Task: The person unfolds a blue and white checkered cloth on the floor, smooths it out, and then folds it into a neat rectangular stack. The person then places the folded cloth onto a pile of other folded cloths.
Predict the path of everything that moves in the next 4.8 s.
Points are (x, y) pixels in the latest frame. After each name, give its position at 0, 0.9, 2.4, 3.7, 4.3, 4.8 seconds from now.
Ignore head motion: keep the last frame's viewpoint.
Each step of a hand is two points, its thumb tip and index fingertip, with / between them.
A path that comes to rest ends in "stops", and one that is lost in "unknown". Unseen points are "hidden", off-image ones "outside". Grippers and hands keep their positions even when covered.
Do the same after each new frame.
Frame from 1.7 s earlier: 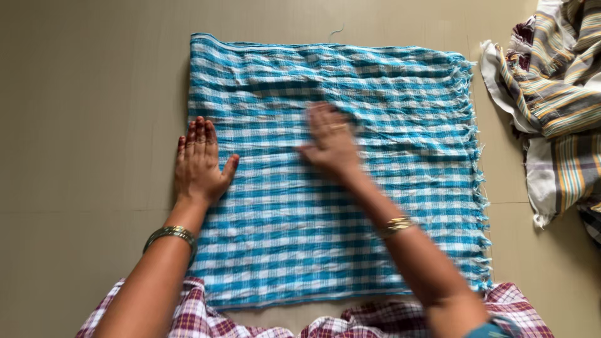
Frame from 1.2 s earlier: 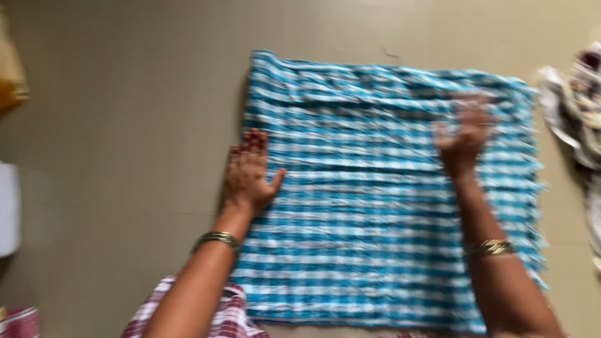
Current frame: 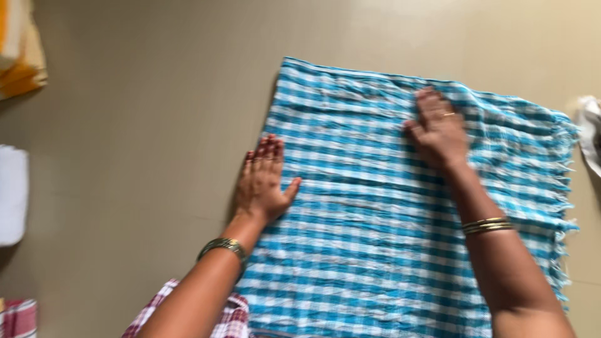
blue and white checkered cloth: (408, 211) (408, 211) (408, 211) (408, 211) (429, 215) (465, 243)
left hand: (298, 178)/(278, 139) (296, 171)/(274, 132) (295, 193)/(263, 165) (267, 226)/(232, 220) (283, 228)/(267, 213) (383, 316)/(389, 311)
right hand: (410, 122)/(422, 93) (415, 175)/(439, 139) (510, 223)/(546, 198) (547, 259)/(592, 259) (488, 283)/(532, 248) (380, 207)/(376, 210)

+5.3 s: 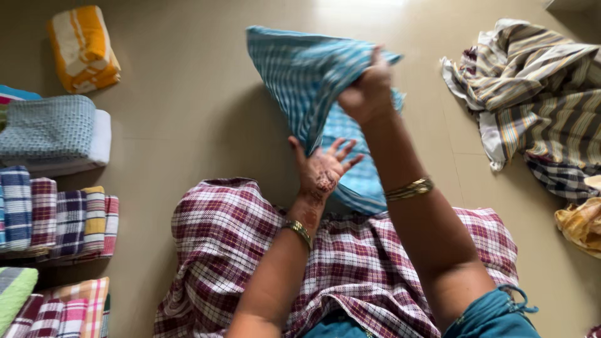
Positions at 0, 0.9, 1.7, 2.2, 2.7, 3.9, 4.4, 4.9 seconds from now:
blue and white checkered cloth: (324, 99) (369, 122) (351, 110) (341, 128) (346, 122) stops
left hand: (290, 144)/(328, 141) (236, 16)/(254, 27) (265, 155)/(252, 149) (270, 187)/(274, 166) (277, 196)/(268, 147) (280, 128)/(270, 113) (269, 122)/(261, 105) (271, 124)/(261, 108)
right hand: (378, 47)/(338, 44) (552, 4)/outside (448, 170)/(468, 166) (427, 191)/(434, 190) (309, 157)/(318, 141) (331, 125)/(338, 114) (329, 117)/(338, 98) (379, 102)/(391, 93)

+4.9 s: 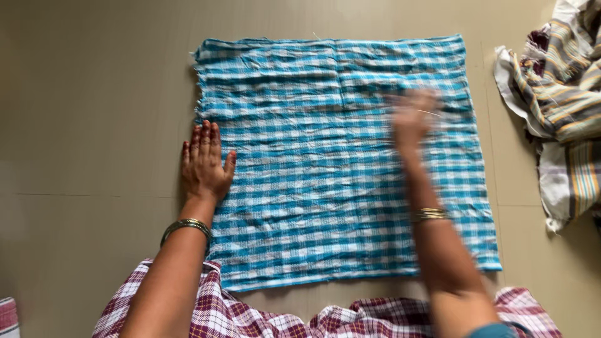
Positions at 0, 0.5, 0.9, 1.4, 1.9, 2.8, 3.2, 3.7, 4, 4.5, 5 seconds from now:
blue and white checkered cloth: (343, 158) (343, 158) (343, 158) (343, 158) (343, 158) (343, 158) (343, 158) (343, 158) (343, 158) (343, 158) (354, 144)
left hand: (231, 152)/(214, 124) (233, 155)/(213, 126) (252, 131)/(234, 103) (247, 74)/(233, 46) (251, 75)/(236, 45) (261, 136)/(238, 111) (250, 134)/(221, 108) (288, 166)/(281, 141) (263, 168)/(238, 146) (254, 181)/(215, 150) (224, 220)/(203, 211)
right hand: (392, 108)/(412, 94) (319, 102)/(328, 70) (433, 88)/(455, 68) (406, 70)/(414, 56) (337, 65)/(353, 36) (294, 132)/(309, 101) (421, 126)/(450, 104) (329, 156)/(338, 130) (399, 178)/(417, 147) (457, 189)/(475, 164) (465, 221)/(480, 220)

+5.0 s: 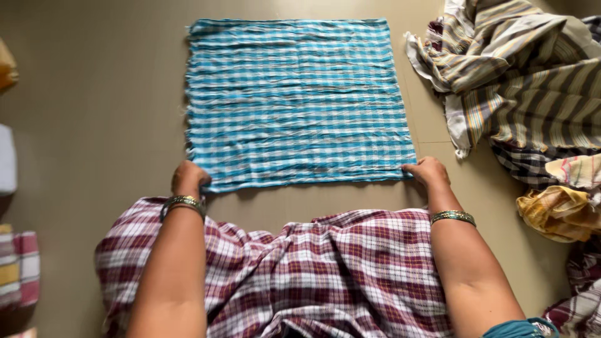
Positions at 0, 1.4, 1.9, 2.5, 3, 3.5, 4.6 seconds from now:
blue and white checkered cloth: (299, 101) (293, 120) (292, 119) (295, 123) (322, 124) (352, 140) outside
left hand: (209, 178)/(191, 171) (304, 159)/(305, 152) (305, 163)/(306, 152) (306, 179)/(287, 137) (295, 188)/(271, 160) (254, 136)/(247, 116) outside
right hand: (404, 168)/(417, 168) (311, 164)/(311, 153) (312, 163)/(311, 150) (315, 164)/(310, 153) (392, 131)/(397, 123) (444, 89)/(456, 81) outside

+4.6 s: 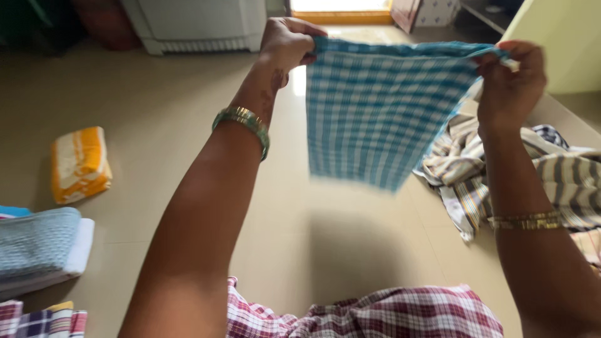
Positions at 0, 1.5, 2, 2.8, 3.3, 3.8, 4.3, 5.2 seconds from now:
blue and white checkered cloth: (380, 111) (315, 242) stops
left hand: (308, 48)/(320, 38) (270, 286)/(281, 258) (269, 289)/(279, 258) (267, 275)/(265, 254) (266, 274)/(261, 252) (264, 287)/(263, 242) (259, 296)/(254, 242) (290, 223)/(278, 211)
right hand: (480, 65)/(494, 61) (357, 257)/(354, 250) (411, 223)/(410, 225) (524, 232)/(531, 228) (509, 245)/(505, 228) (355, 239)/(363, 220) (308, 252)/(318, 229) (361, 235)/(377, 221)

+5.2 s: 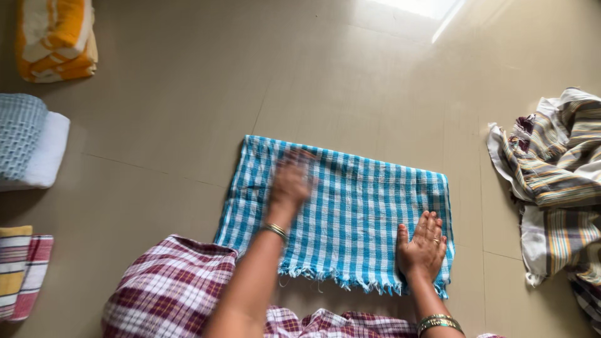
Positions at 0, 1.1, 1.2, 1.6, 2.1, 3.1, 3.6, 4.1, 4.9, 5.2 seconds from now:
blue and white checkered cloth: (338, 216) (338, 216) (338, 216) (338, 216) (338, 216) (338, 216) (348, 228) (359, 230) (372, 234) (368, 226)
left hand: (313, 181)/(302, 159) (265, 159)/(255, 134) (265, 160)/(255, 135) (275, 168)/(265, 144) (292, 212)/(265, 196) (336, 277)/(325, 236) (258, 242)/(241, 232) (261, 217)/(251, 215) (283, 226)/(284, 198) (276, 256)/(285, 215)
right hand: (402, 226)/(429, 213) (356, 174)/(375, 154) (386, 179)/(408, 162) (407, 188)/(431, 176) (395, 234)/(420, 216) (465, 290)/(468, 285) (435, 281)/(457, 282) (458, 274)/(460, 277) (451, 258)/(469, 235) (392, 249)/(389, 237)

